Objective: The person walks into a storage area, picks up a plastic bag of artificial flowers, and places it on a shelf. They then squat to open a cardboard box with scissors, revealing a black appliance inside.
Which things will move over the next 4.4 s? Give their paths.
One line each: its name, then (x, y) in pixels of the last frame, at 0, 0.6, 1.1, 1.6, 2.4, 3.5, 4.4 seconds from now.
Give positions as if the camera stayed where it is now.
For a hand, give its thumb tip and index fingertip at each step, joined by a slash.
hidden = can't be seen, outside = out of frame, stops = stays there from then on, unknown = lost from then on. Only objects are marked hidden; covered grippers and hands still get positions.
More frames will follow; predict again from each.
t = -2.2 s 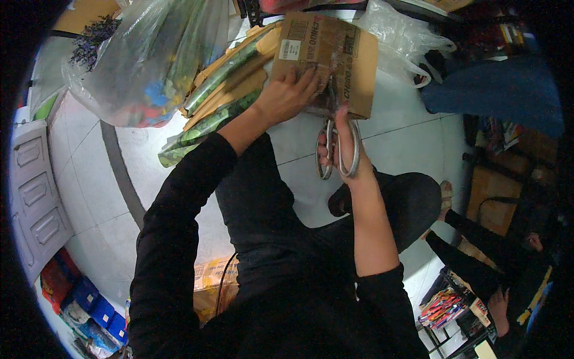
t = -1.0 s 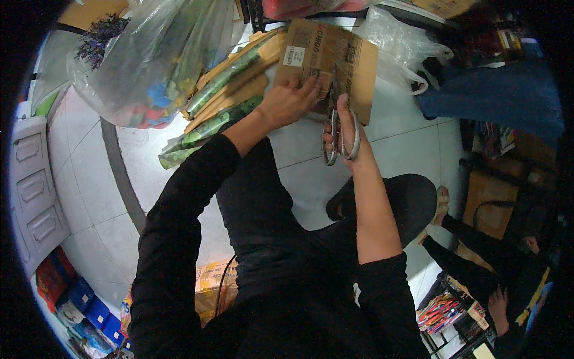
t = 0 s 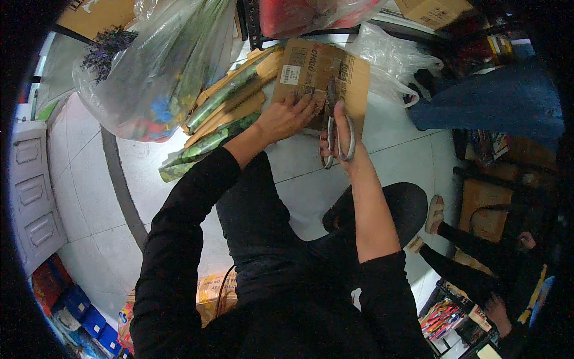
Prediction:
brown cardboard box: (321, 86) (323, 88) (322, 97) (325, 98) (326, 97) (328, 104) (328, 110)
metal scissors: (335, 126) (338, 139) (365, 78) (342, 144) (342, 133) (384, 69) (409, 116)
left hand: (305, 119)/(314, 102) (304, 120)/(314, 103) (302, 130)/(314, 116) (302, 130)/(313, 114) (303, 129)/(314, 113) (298, 134)/(305, 117) (243, 113)/(244, 97)
right hand: (342, 102)/(326, 122) (349, 114)/(329, 135) (371, 60)/(355, 76) (359, 124)/(331, 136) (357, 112)/(328, 126) (395, 49)/(375, 62) (409, 125)/(422, 112)

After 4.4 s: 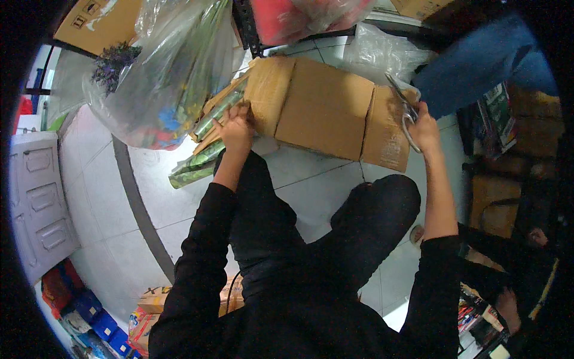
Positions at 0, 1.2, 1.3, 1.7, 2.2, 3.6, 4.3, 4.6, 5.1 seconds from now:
brown cardboard box: (325, 111) (323, 129) (322, 129) (321, 128) (324, 125) (315, 115) (331, 117) (352, 108) (459, 103)
metal scissors: (406, 111) (503, 254) (504, 255) (502, 259) hidden hidden hidden hidden hidden
left hand: (244, 119)/(244, 104) (310, 190)/(313, 175) (307, 189)/(311, 175) (307, 178)/(315, 165) (276, 157)/(266, 143) (281, 159)/(276, 145) (261, 140)/(265, 133) (266, 119)/(272, 112) (384, 10)/(364, 40)
right hand: (407, 120)/(419, 106) (501, 253)/(505, 244) (504, 253)/(506, 247) (506, 259)/(507, 252) (508, 243)/(516, 268) (384, 81)/(379, 80) (390, 106)/(389, 106) (418, 119)/(414, 127) (503, 141)/(488, 142)

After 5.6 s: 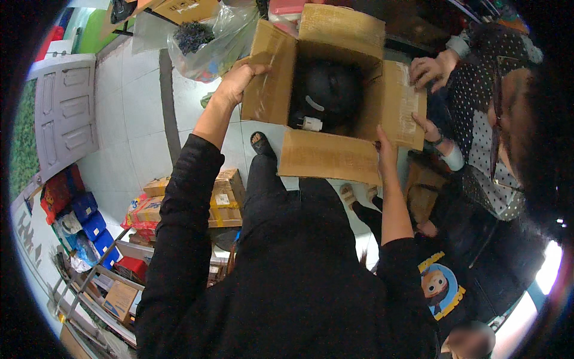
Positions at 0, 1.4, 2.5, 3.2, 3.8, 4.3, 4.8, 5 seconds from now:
brown cardboard box: (334, 97) (352, 99) (360, 104) (362, 105) (361, 92) (360, 96) (359, 102) (360, 101)
left hand: (267, 70)/(271, 67) (282, 52)/(291, 49) (294, 57)/(302, 54) (295, 66)/(305, 62) (296, 51)/(306, 49) (294, 51)/(305, 50) (292, 62)/(303, 62) (292, 63)/(303, 63)
right hand: (380, 130)/(379, 128) (394, 130)/(396, 125) (396, 136)/(399, 131) (397, 138)/(398, 132) (401, 129)/(404, 123) stops

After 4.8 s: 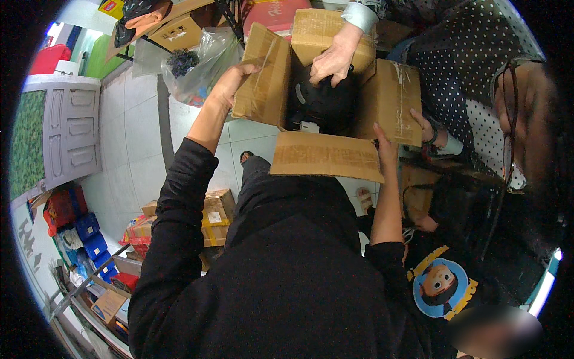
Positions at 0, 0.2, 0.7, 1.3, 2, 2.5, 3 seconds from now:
brown cardboard box: (326, 99) (327, 98) (324, 95) (324, 97) (322, 108) (243, 127) (149, 134)
left hand: (257, 68)/(269, 68) (257, 69)/(269, 69) (256, 64)/(267, 61) (256, 65)/(267, 64) (253, 84)/(263, 80) (175, 130)/(182, 118) (110, 153)/(114, 145)
right hand: (376, 125)/(381, 121) (376, 125)/(380, 121) (376, 122)/(380, 120) (375, 125)/(379, 122) (367, 133)/(368, 130) (304, 137)/(312, 138) (197, 127)/(206, 128)

